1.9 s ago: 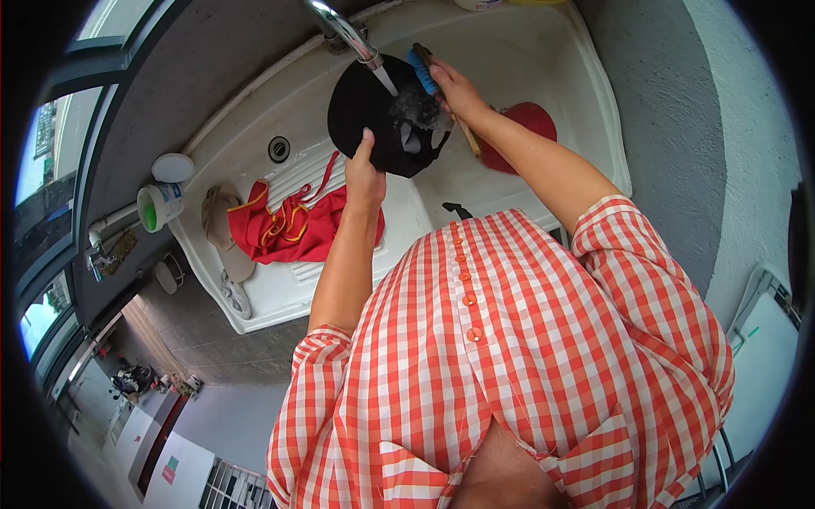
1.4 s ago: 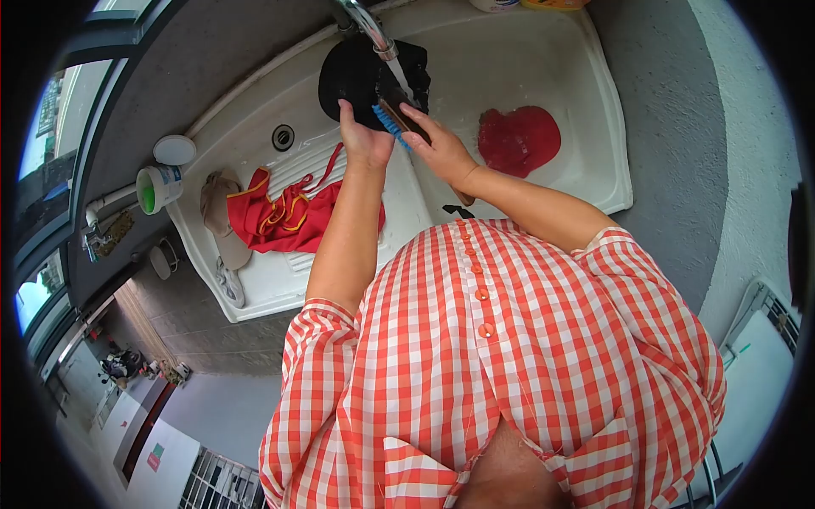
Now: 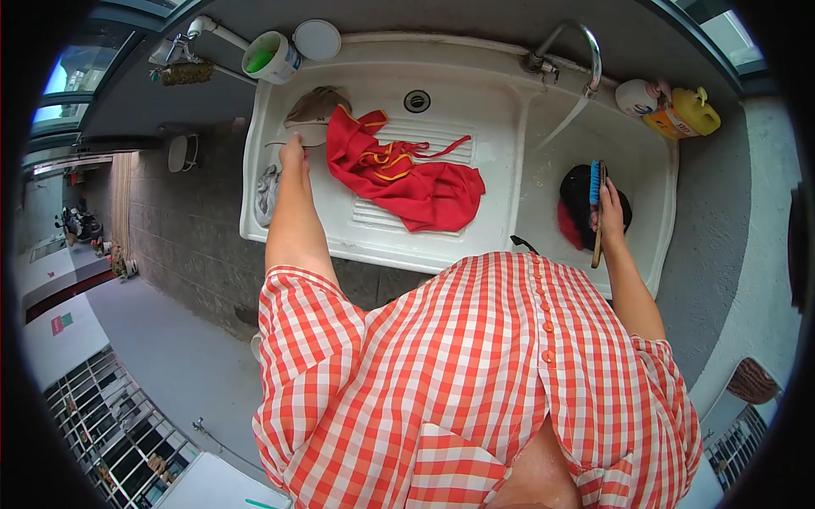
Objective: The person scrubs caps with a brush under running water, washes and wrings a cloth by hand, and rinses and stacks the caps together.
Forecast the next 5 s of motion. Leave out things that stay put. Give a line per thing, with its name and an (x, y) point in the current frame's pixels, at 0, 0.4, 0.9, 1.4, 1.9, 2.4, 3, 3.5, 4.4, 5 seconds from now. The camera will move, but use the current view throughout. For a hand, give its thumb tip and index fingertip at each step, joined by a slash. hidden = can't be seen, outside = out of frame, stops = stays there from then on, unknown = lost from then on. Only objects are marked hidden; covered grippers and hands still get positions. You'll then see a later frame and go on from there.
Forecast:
beige cap: (313, 115) (433, 69) (612, 141) (629, 156) (606, 150) (586, 109) (595, 121) (631, 145) (569, 148) (583, 170)
wooden brush with blue bristles: (597, 206) (593, 185) (527, 140) (545, 135) (527, 133) (528, 140) (548, 141) (541, 138) (521, 138) (541, 143)
left hand: (295, 130)/(302, 138) (379, 89)/(378, 71) (514, 156)/(520, 140) (523, 168)/(531, 147) (504, 120)/(517, 126) (489, 104)/(511, 102) (483, 106)/(512, 96) (513, 122)/(538, 131) (514, 162)/(515, 135) (517, 158)/(528, 133)
right hand: (604, 185)/(605, 177) (601, 165)/(600, 159) (527, 148)/(529, 125) (546, 118)/(544, 110) (526, 136)/(531, 114) (533, 154)/(540, 129) (544, 148)/(553, 125) (542, 129)/(546, 115) (526, 146)/(523, 121) (535, 134)/(546, 113)

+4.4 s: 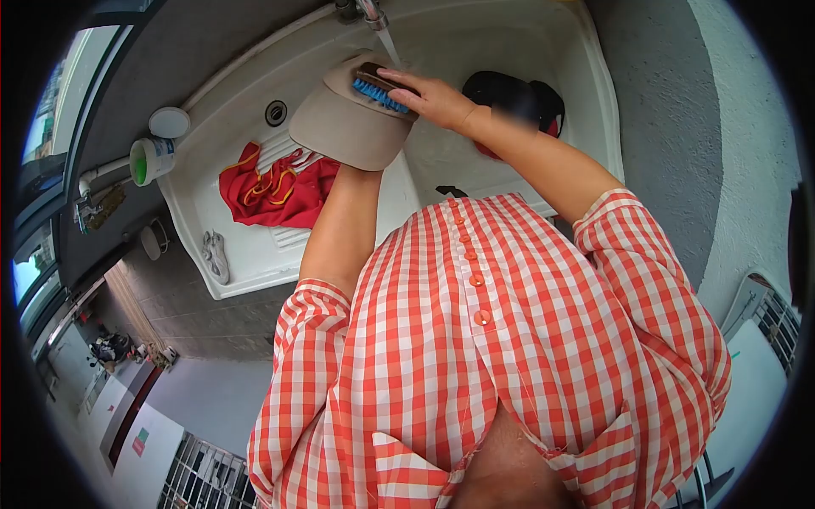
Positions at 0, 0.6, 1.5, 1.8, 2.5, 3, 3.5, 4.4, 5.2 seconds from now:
beige cap: (353, 115) (363, 124) (387, 146) (378, 141) (384, 140) (389, 130) (414, 99) (397, 93) (367, 89)
wooden brush with blue bristles: (387, 90) (413, 81) (407, 56) (425, 54) (401, 103) (449, 146) (491, 107) (423, 71) (439, 91)
left hand: (400, 113)/(387, 86) (402, 107)/(396, 79) (438, 104)/(437, 77) (425, 94)/(428, 74) (423, 118)/(435, 101) (412, 74)/(412, 59) (373, 104)/(390, 106) (368, 97)/(394, 88) (344, 103)/(367, 92)
right hand: (392, 97)/(384, 70) (397, 78)/(406, 48) (413, 67)/(414, 40) (420, 68)/(419, 40) (413, 117)/(402, 85) (415, 94)/(419, 95) (448, 62)/(446, 70) (419, 81)/(418, 67) (414, 86)/(421, 73)

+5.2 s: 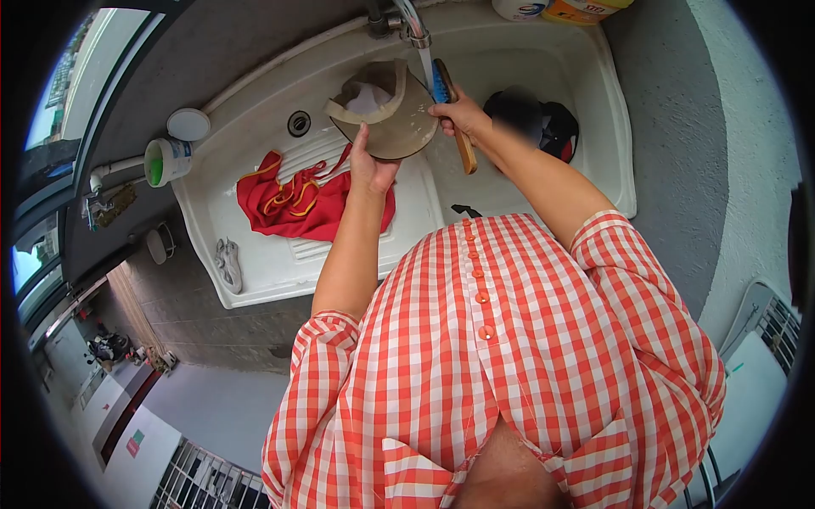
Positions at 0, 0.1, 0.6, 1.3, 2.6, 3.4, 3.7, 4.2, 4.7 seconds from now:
beige cap: (382, 108) (384, 111) (385, 102) (384, 99) (395, 109) (431, 114) (441, 129) (425, 117) (435, 118)
wooden brush with blue bristles: (452, 112) (439, 99) (437, 94) (438, 81) (429, 132) (435, 93) (470, 125) (426, 148) (429, 101)
left hand: (360, 121)/(382, 111) (373, 129)/(394, 122) (366, 114)/(387, 101) (375, 122)/(386, 112) (371, 141)/(406, 133) (413, 98)/(436, 91) (427, 91)/(449, 102) (386, 92)/(410, 86) (393, 83)/(422, 71)
right hand: (428, 107)/(434, 93) (435, 107)/(444, 76) (438, 100)/(438, 76) (441, 97)/(439, 70) (443, 149)/(422, 106) (433, 102)/(435, 76) (454, 110)/(450, 102) (433, 174)/(425, 121) (437, 120)/(432, 81)

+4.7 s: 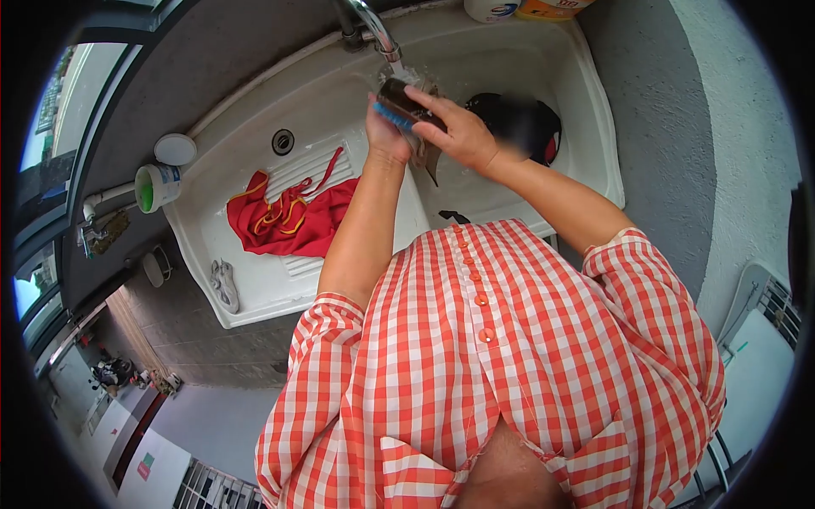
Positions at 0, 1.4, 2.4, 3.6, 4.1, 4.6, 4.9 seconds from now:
beige cap: (418, 125) (362, 131) (495, 60) stops
wooden brush with blue bristles: (410, 111) (417, 137) (510, 139) (483, 124) (377, 156) (466, 146) (538, 216)
red cloth apron with yellow trim: (290, 218) (290, 218) (304, 219) (444, 126) stops
left hand: (373, 94)/(401, 81) (304, 139)/(317, 127) (263, 226)/(235, 235) (461, 155)/(456, 146) (412, 178)/(414, 173) (410, 240)/(405, 210) (405, 225)/(403, 194)
right hand: (419, 129)/(411, 91) (418, 148)/(419, 128) (497, 124)/(511, 110) (501, 94)/(467, 102) (415, 165)/(403, 168) (503, 190)/(494, 185) (560, 254)/(547, 253)

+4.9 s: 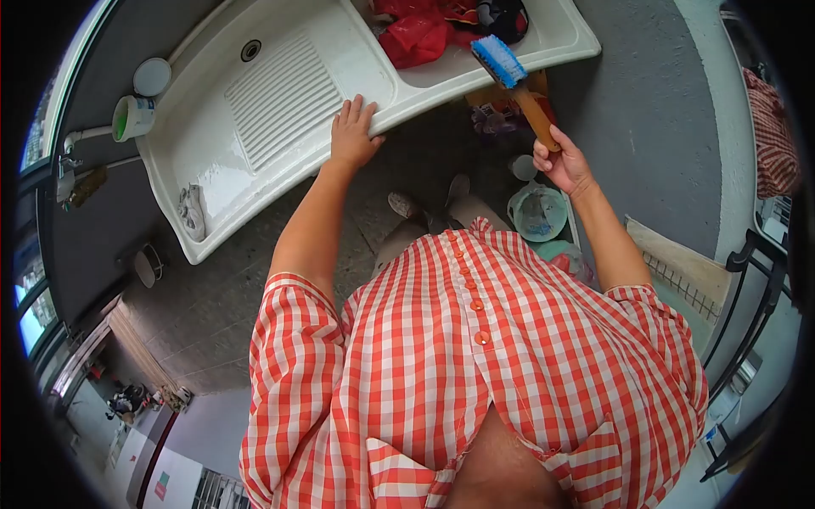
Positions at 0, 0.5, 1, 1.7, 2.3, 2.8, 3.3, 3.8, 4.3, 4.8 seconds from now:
wooden brush with blue bristles: (517, 89) (459, 111) hidden hidden hidden hidden hidden hidden hidden hidden
red cloth apron with yellow trim: (420, 28) (420, 28) (420, 28) (420, 28) (420, 28) (420, 28) (420, 28) (420, 28) (424, 19) outside
left hand: (381, 139)/(374, 104) (326, 98)/(334, 59) (326, 112)/(338, 60) (355, 136)/(368, 70) (352, 134)/(363, 73) (359, 133)/(361, 91) (384, 128)/(382, 86) (361, 94)/(353, 73) (306, 93)/(285, 71) (303, 99)/(282, 76)
right hand: (553, 126)/(538, 130) (459, 119)/(457, 124) (429, 64)/(429, 69) (426, 89)/(425, 96) (429, 102)/(427, 110) (576, 81)/(445, 119) unknown

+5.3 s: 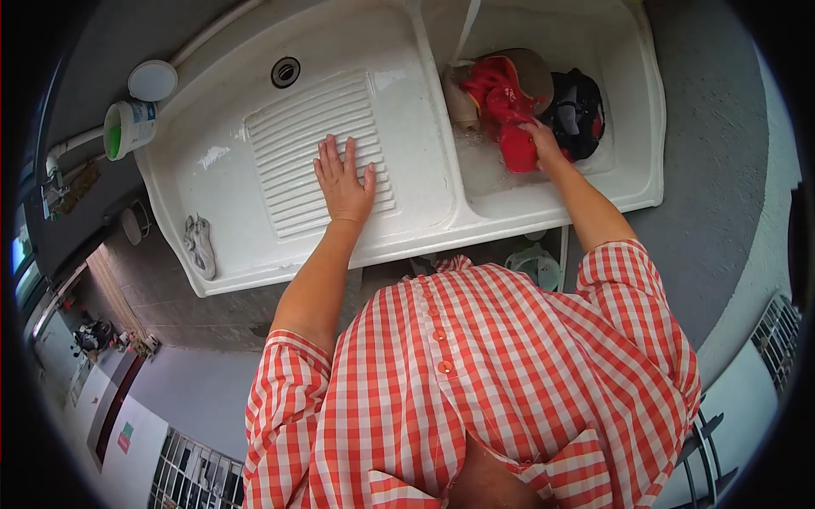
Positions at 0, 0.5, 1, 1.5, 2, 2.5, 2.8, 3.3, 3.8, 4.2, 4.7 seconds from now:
red cloth apron with yellow trim: (503, 107) (326, 162) (348, 135) (357, 137) (376, 150) (521, 125) (500, 118) (494, 113) (483, 124) (419, 136) (353, 132)
left hand: (369, 164)/(351, 137) (330, 118)/(344, 106) (339, 120)/(338, 128) (338, 104)/(334, 94) (354, 125)/(350, 127) (479, 156)/(481, 138) (385, 132)/(376, 109) (366, 148)/(358, 125) (373, 143)/(364, 120) (386, 110)/(415, 112) (313, 122)/(318, 122)
right hand: (514, 127)/(513, 116) (296, 148)/(318, 153) (335, 111)/(338, 106) (341, 105)/(336, 93) (351, 123)/(345, 113) (559, 36)/(563, 25) (500, 117)/(514, 96) (499, 59)/(499, 63) (485, 173)/(479, 154) (430, 132)/(413, 126) (378, 87)/(374, 84)

